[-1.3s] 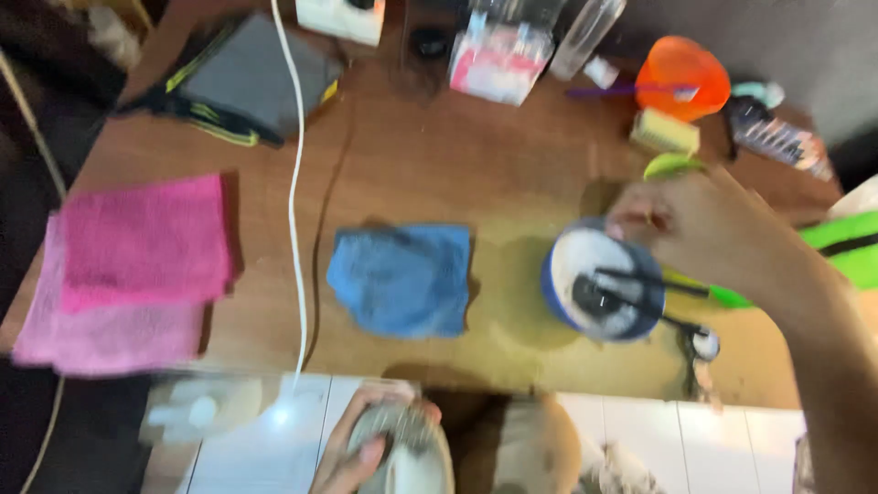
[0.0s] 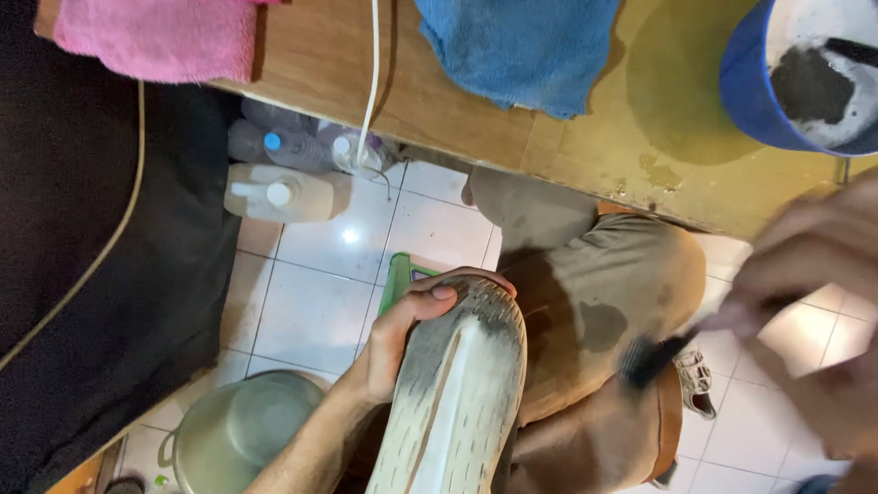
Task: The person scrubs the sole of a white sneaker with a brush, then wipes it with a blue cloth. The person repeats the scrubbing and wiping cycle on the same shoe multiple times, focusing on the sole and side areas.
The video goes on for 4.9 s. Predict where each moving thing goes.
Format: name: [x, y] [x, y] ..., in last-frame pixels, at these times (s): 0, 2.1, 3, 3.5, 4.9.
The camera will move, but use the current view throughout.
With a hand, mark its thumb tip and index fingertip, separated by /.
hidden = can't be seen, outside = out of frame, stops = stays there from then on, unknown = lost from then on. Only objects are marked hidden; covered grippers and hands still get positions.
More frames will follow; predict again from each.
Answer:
black scrubbing brush: [700, 332] hidden [556, 281] [537, 306] [596, 351]
left hand: [451, 297]/[509, 295] [455, 286]/[507, 293] [466, 295]/[515, 294] [468, 285]/[475, 304] [468, 295]/[519, 299]
right hand: [634, 348]/[722, 367] [518, 344]/[544, 389] [505, 310]/[515, 353] [480, 319]/[501, 361] [547, 332]/[579, 377]

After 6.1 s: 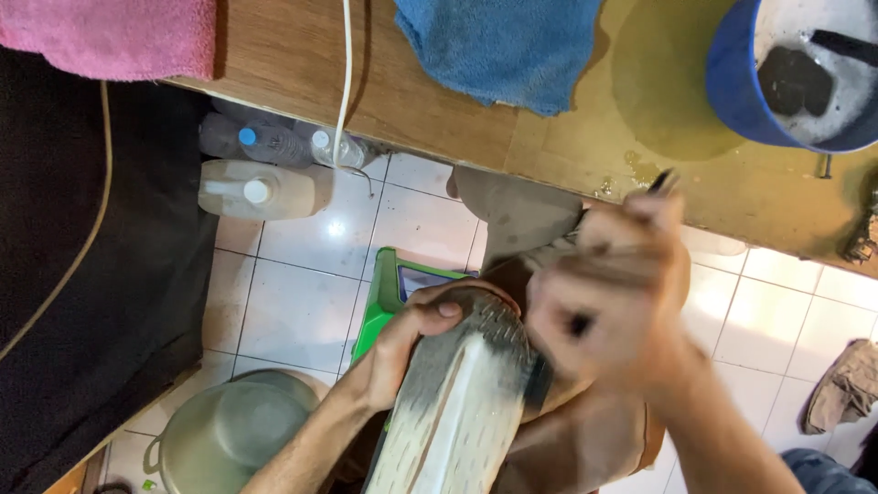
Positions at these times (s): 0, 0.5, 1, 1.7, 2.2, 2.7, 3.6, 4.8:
white-soled sneaker: [453, 419] [439, 424] [454, 426] [448, 431] [446, 435] [453, 428] [348, 357] [432, 342]
black scrubbing brush: [597, 295] [551, 355] [587, 299] [558, 308] [527, 328] [554, 321] outside outside
blue cloth: [498, 41] [498, 41] [498, 41] [498, 41] [498, 41] [498, 41] outside [525, 356]
left hand: [455, 322]/[512, 312] [458, 322]/[514, 315] [459, 321]/[515, 307] [466, 319]/[504, 315] [463, 311]/[519, 293] [471, 308]/[519, 297] [270, 258]/[396, 231] [396, 208]/[453, 186]
right hand: [567, 279]/[596, 334] [536, 343]/[535, 382] [535, 340]/[544, 379] [513, 303]/[527, 341] [480, 318]/[479, 335] [487, 330]/[503, 345] [370, 35]/outside [459, 435]/[450, 403]

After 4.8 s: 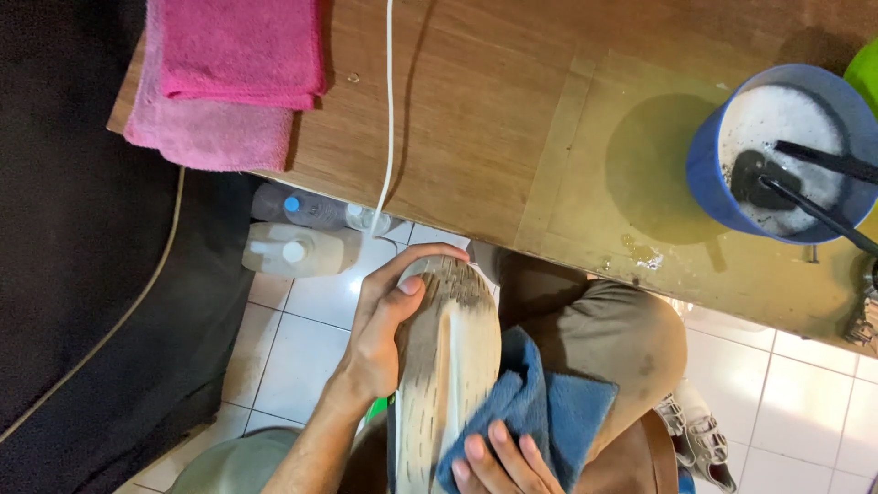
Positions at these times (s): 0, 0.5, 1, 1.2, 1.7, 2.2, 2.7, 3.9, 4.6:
white-soled sneaker: [444, 391] [435, 407] [438, 412] [436, 410] [435, 405] [442, 385] [439, 435] hidden [510, 470]
black scrubbing brush: [827, 220] [827, 220] [827, 220] [827, 220] [827, 220] [827, 220] [827, 220] [861, 193] [782, 329]
blue cloth: [532, 419] [527, 357] [549, 451] [593, 377] [544, 444] [516, 464] [689, 382] [531, 145] [531, 145]
left hand: [421, 281]/[465, 263] [414, 296]/[464, 262] [402, 303]/[460, 269] [396, 304]/[454, 269] [414, 286]/[459, 262] [429, 270]/[469, 259] [424, 305]/[483, 282] unknown
right hand: outside/[459, 459] [508, 398]/[470, 344] outside [614, 445]/[618, 366] outside outside [749, 372]/[771, 340] [865, 221]/[843, 193] [815, 326]/[794, 317]

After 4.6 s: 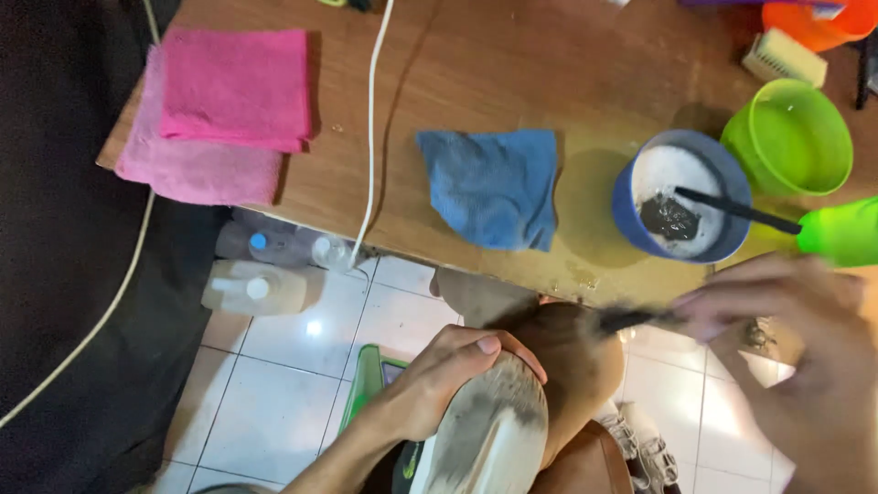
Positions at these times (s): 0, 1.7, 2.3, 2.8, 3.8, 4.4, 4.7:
white-soled sneaker: [487, 446] [464, 456] [471, 461] [465, 468] [447, 467] [476, 452] [460, 459]
black scrubbing brush: [679, 317] [552, 397] [581, 382] [563, 387] [543, 410] [597, 389] [545, 439]
left hand: [499, 334]/[539, 377] [502, 352]/[514, 382] [503, 353]/[509, 381] [504, 354]/[515, 377] [504, 355]/[520, 380] stops
right hand: [699, 313]/[686, 308] [493, 390]/[513, 429] [526, 359]/[526, 380] [475, 386]/[490, 407] [502, 401]/[510, 423] [518, 392]/[563, 401] [487, 417]/[500, 442]

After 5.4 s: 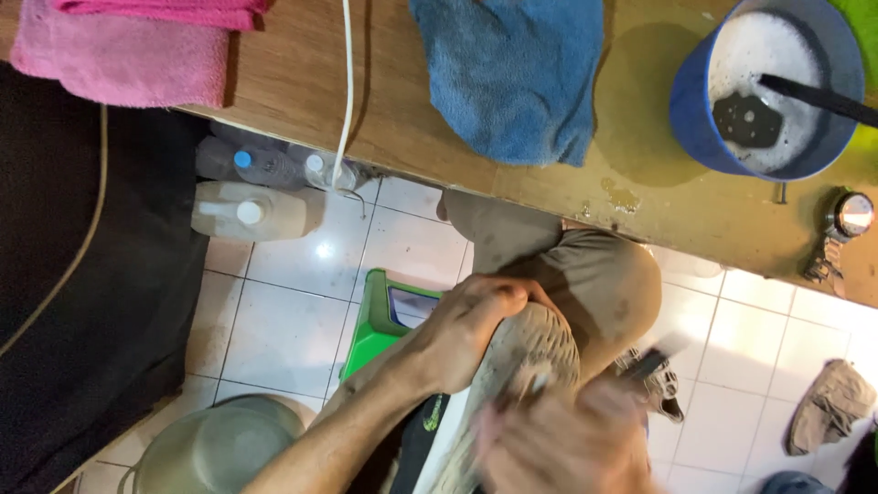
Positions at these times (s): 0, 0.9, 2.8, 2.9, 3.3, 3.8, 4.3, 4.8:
white-soled sneaker: [464, 425] [502, 421] [498, 411] [469, 409] [502, 411] [498, 419] [473, 433] [471, 430]
black scrubbing brush: [579, 419] outside [622, 321] [587, 368] [651, 290] [610, 299] [552, 357] [566, 367]
left hand: [521, 302]/[551, 331] [524, 301]/[559, 335] [534, 286]/[554, 320] [533, 284]/[552, 331] [533, 293]/[502, 313] [523, 302]/[509, 328] [540, 292]/[509, 318] [532, 291]/[540, 317]
right hand: [508, 388]/[530, 436] [864, 114]/outside [544, 326]/[541, 316] [546, 333]/[561, 356] [558, 307]/[557, 328] [539, 293]/[552, 350] [527, 339]/[510, 339] [519, 334]/[522, 353]

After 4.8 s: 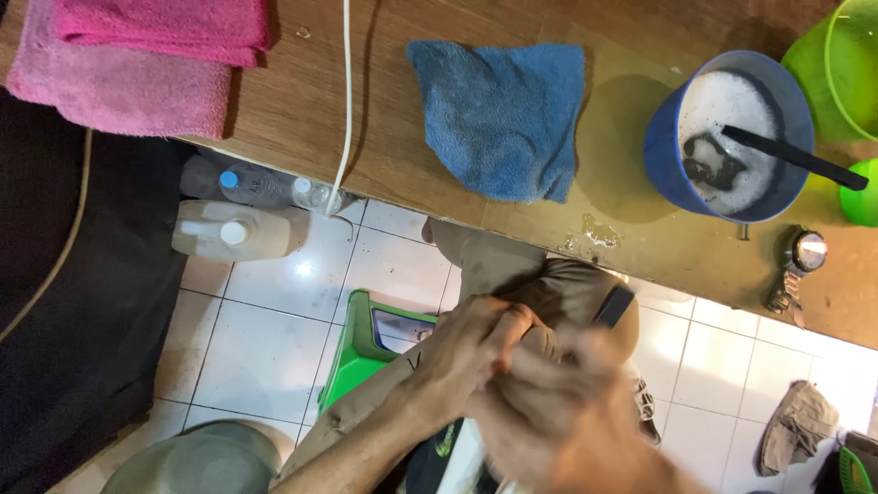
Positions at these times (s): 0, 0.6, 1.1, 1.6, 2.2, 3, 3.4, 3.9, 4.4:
white-soled sneaker: [461, 453] [489, 438] [488, 455] [506, 444] [490, 460] [472, 449] [479, 443] [467, 430] [479, 426]
black scrubbing brush: [556, 391] [613, 322] [570, 341] [596, 277] [540, 328] [560, 359] [593, 343] [574, 412] [593, 370]
left hand: [520, 315]/[527, 340] [507, 337]/[510, 326] [512, 303]/[502, 344] [509, 335]/[491, 342] [506, 301]/[489, 335] [516, 296]/[496, 337] [516, 311]/[525, 332] [512, 297]/[535, 332] [512, 300]/[533, 337]
right hand: [512, 359]/[513, 377] [565, 307]/[570, 351] [536, 323]/[517, 346] [529, 309]/[503, 314] [487, 327]/[484, 332] [518, 329]/[500, 344] [516, 346]/[519, 393] [532, 390]/[517, 407] [530, 376]/[547, 425]

